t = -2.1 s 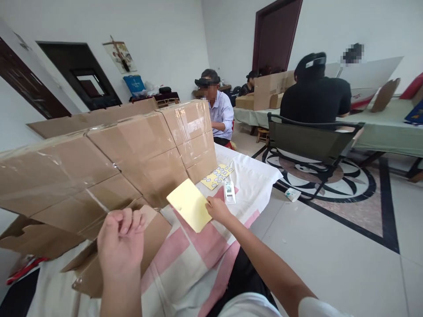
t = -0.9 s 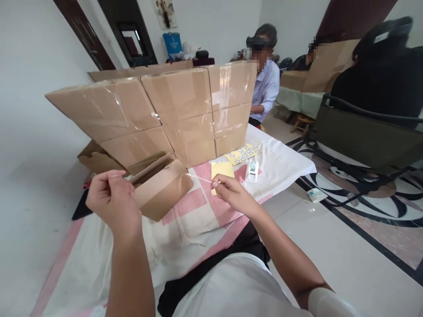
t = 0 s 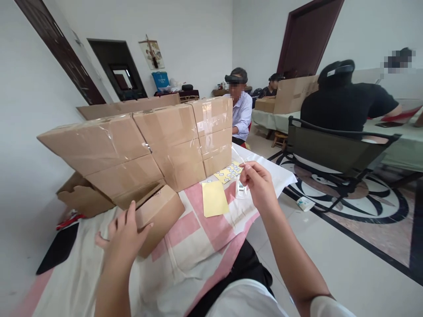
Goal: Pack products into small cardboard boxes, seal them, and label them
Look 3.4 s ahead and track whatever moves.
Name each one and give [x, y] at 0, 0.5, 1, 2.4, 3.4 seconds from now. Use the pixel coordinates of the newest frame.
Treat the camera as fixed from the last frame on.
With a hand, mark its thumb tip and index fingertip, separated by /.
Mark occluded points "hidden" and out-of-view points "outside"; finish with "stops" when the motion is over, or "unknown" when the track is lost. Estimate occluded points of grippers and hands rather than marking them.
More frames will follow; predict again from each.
small brown cardboard box: [155, 214] [155, 216] [163, 212] [153, 206] [153, 206]
strip of clear tape: [245, 163] [281, 151] hidden [146, 195] [149, 189]
left hand: [146, 218]/[135, 205] [151, 225]/[149, 211] [168, 234]/[171, 216] [129, 193]/[133, 193] [129, 185]/[134, 187]
right hand: [245, 165]/[242, 168] [277, 168]/[263, 174] [212, 178]/[210, 181] [164, 198]/[168, 205] [169, 192]/[173, 197]

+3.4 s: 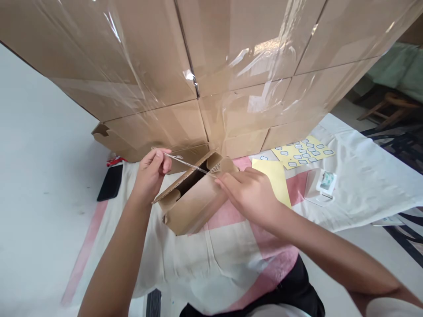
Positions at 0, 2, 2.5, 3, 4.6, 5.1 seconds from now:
small brown cardboard box: [195, 195] hidden [196, 200] [192, 232] [348, 115] [348, 115]
strip of clear tape: [190, 165] hidden [202, 194] [196, 227] hidden hidden
right hand: [222, 180]/[225, 187] [227, 203]/[232, 177] [232, 199]/[223, 166] [240, 248]/[231, 177] [344, 142]/[351, 141] [337, 139]/[341, 138]

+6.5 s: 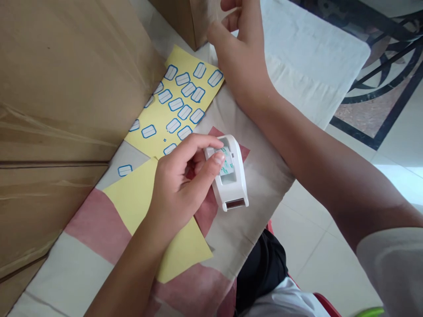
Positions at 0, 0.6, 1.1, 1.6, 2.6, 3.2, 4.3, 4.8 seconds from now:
white tape dispenser: [228, 174] [228, 174] [228, 174] [230, 176] [239, 185] [237, 183] stops
left hand: [222, 155]/[224, 153] [222, 144]/[219, 154] [224, 161]/[221, 162] [226, 172]/[221, 168] [230, 162]/[202, 169] [230, 167]/[210, 167] [225, 166]/[205, 168] [227, 166]/[210, 168]
right hand: [219, 33]/[218, 0] [215, 29]/[223, 15] [219, 31]/[226, 9] [223, 54]/[224, 61] [216, 107]/[212, 145] [222, 98]/[211, 142] [217, 100]/[206, 137] [219, 100]/[206, 135]

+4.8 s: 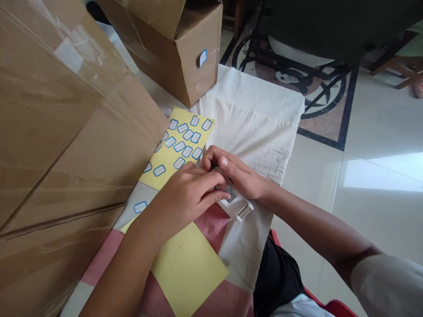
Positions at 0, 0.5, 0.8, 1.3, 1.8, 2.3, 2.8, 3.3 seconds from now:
white tape dispenser: [235, 202] [236, 202] [238, 201] [236, 201] [253, 222] [251, 218] [250, 216] [244, 213]
green-printed tape roll: hidden hidden hidden [225, 191] [234, 199] [242, 207] [240, 203] [236, 202]
left hand: [227, 191]/[216, 195] [226, 191]/[219, 194] [225, 191]/[214, 197] [223, 193]/[210, 202] [231, 200]/[231, 219] [234, 195]/[236, 214] [234, 198]/[236, 213] [235, 180]/[228, 197]
right hand: [217, 156]/[210, 173] [219, 156]/[210, 172] [220, 158]/[210, 172] [222, 154]/[210, 176] [229, 176]/[218, 192] [234, 170]/[225, 193] [227, 168]/[226, 188] [236, 167]/[224, 189]

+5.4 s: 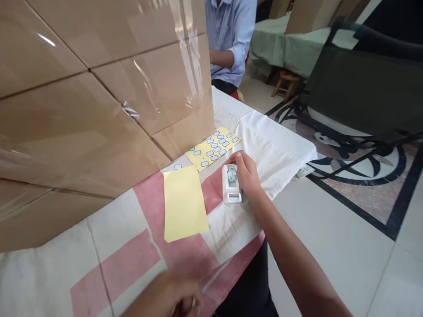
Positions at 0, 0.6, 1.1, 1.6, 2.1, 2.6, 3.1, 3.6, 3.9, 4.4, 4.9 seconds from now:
white tape dispenser: [232, 184] [232, 185] [233, 186] [234, 187] [234, 189] [225, 188] [216, 186] stops
green-printed tape roll: [232, 177] [231, 175] [232, 175] [232, 174] [234, 172] [112, 215] hidden hidden hidden hidden hidden
left hand: [200, 315]/outside [229, 175]/[229, 176] [229, 173]/[225, 173] [233, 182]/[230, 172] [231, 177]/[233, 169] [134, 232]/[123, 207] unknown
right hand: [237, 151]/[231, 161] [236, 151]/[231, 162] [237, 150]/[232, 162] [241, 157]/[232, 161] [241, 157]/[233, 162] [130, 218]/[111, 188] unknown

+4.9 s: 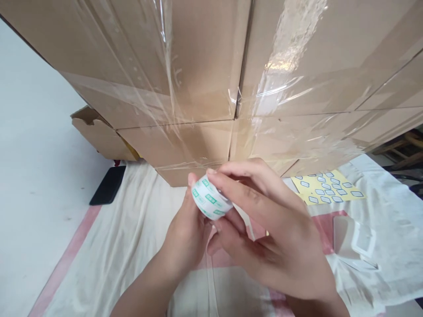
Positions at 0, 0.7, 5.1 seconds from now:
green-printed tape roll: [211, 197] [227, 191] [212, 277]
left hand: [198, 176]/[223, 231] [215, 183]/[218, 207] outside/[203, 291]
right hand: [220, 216]/[197, 185] [234, 213]/[222, 156] [223, 299]/[196, 262]

